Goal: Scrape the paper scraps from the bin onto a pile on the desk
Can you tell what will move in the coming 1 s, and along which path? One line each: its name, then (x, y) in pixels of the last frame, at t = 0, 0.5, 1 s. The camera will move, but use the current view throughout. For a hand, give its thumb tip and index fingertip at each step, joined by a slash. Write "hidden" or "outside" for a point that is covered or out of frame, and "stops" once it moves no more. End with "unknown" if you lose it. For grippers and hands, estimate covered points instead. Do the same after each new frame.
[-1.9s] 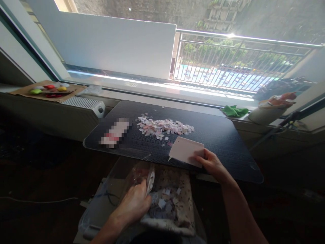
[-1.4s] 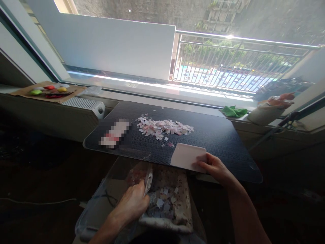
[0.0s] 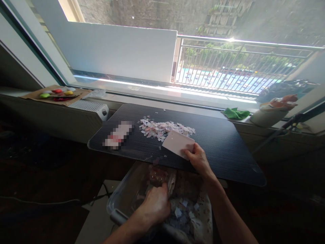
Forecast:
white plastic scraper: (178, 144) (178, 151) (175, 155)
right hand: (184, 150)/(187, 148) (184, 158)/(185, 154) (182, 162)/(183, 158)

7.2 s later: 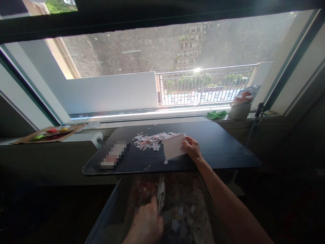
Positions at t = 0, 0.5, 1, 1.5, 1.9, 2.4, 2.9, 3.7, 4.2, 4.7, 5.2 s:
white plastic scraper: (174, 146) (173, 150) (173, 152) (172, 151) (171, 152) (171, 152) (175, 153) (170, 140) (168, 143) (167, 143) (165, 144)
right hand: (184, 142)/(181, 140) (180, 142)/(178, 143) (180, 142)/(179, 145) (180, 142)/(179, 145) (179, 143)/(177, 145) (178, 142)/(176, 144) (184, 142)/(182, 144) (178, 142)/(177, 138) (177, 143)/(176, 139) (176, 144)/(175, 140) (175, 145)/(174, 141)

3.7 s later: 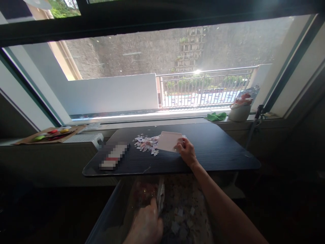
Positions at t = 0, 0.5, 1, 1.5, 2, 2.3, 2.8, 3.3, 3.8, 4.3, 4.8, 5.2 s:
white plastic scraper: (170, 142) (168, 145) (167, 144) (165, 145) (163, 146) (164, 146) (165, 149) (165, 149) (163, 150) (163, 152) (167, 155) (166, 155)
right hand: (178, 143)/(177, 140) (177, 145)/(176, 140) (176, 145)/(175, 141) (175, 146)/(174, 142) (175, 147)/(172, 142) (174, 146)/(172, 142) (175, 147)/(173, 143) (176, 147)/(173, 143) (174, 148)/(172, 144) stops

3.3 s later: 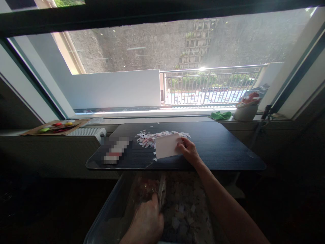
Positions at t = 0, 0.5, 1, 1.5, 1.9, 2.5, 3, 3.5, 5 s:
white plastic scraper: (168, 146) (166, 147) (166, 149) (169, 152) (168, 152) (165, 152) (166, 152) (178, 150) (177, 144)
right hand: (179, 144)/(176, 140) (177, 146)/(174, 141) (177, 147)/(174, 143) (180, 146)/(176, 144) (179, 146)/(175, 144) (177, 148)/(173, 145) (176, 150)/(175, 148) (188, 149)/(185, 147) (188, 147)/(186, 143)

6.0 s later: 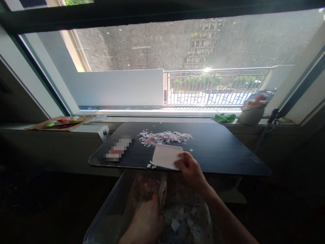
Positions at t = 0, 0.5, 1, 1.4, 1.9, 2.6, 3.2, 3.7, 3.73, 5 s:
white plastic scraper: (168, 157) (162, 159) (185, 137) (174, 141) (181, 137) (174, 143) (169, 146) (166, 149) (167, 147) (171, 143)
right hand: (179, 161)/(178, 157) (174, 162)/(173, 158) (194, 141)/(195, 136) (183, 145)/(182, 139) (189, 143)/(188, 140) (183, 147)/(181, 143) (179, 149)/(178, 146) (177, 151)/(176, 150) (177, 151)/(176, 150) (181, 147)/(180, 146)

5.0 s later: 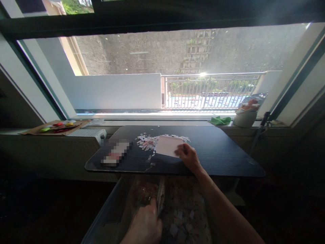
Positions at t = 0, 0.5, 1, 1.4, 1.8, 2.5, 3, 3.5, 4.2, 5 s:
white plastic scraper: (169, 146) (168, 146) (181, 144) (170, 143) (177, 147) (185, 149) (184, 148) (194, 148) (196, 155) (190, 160)
right hand: (179, 150)/(178, 149) (179, 150)/(178, 147) (189, 148)/(187, 146) (179, 147)/(177, 146) (187, 150)/(186, 148) (195, 152)/(194, 150) (191, 151)/(190, 149) (205, 152)/(204, 148) (205, 158)/(204, 156) (201, 162)/(199, 159)

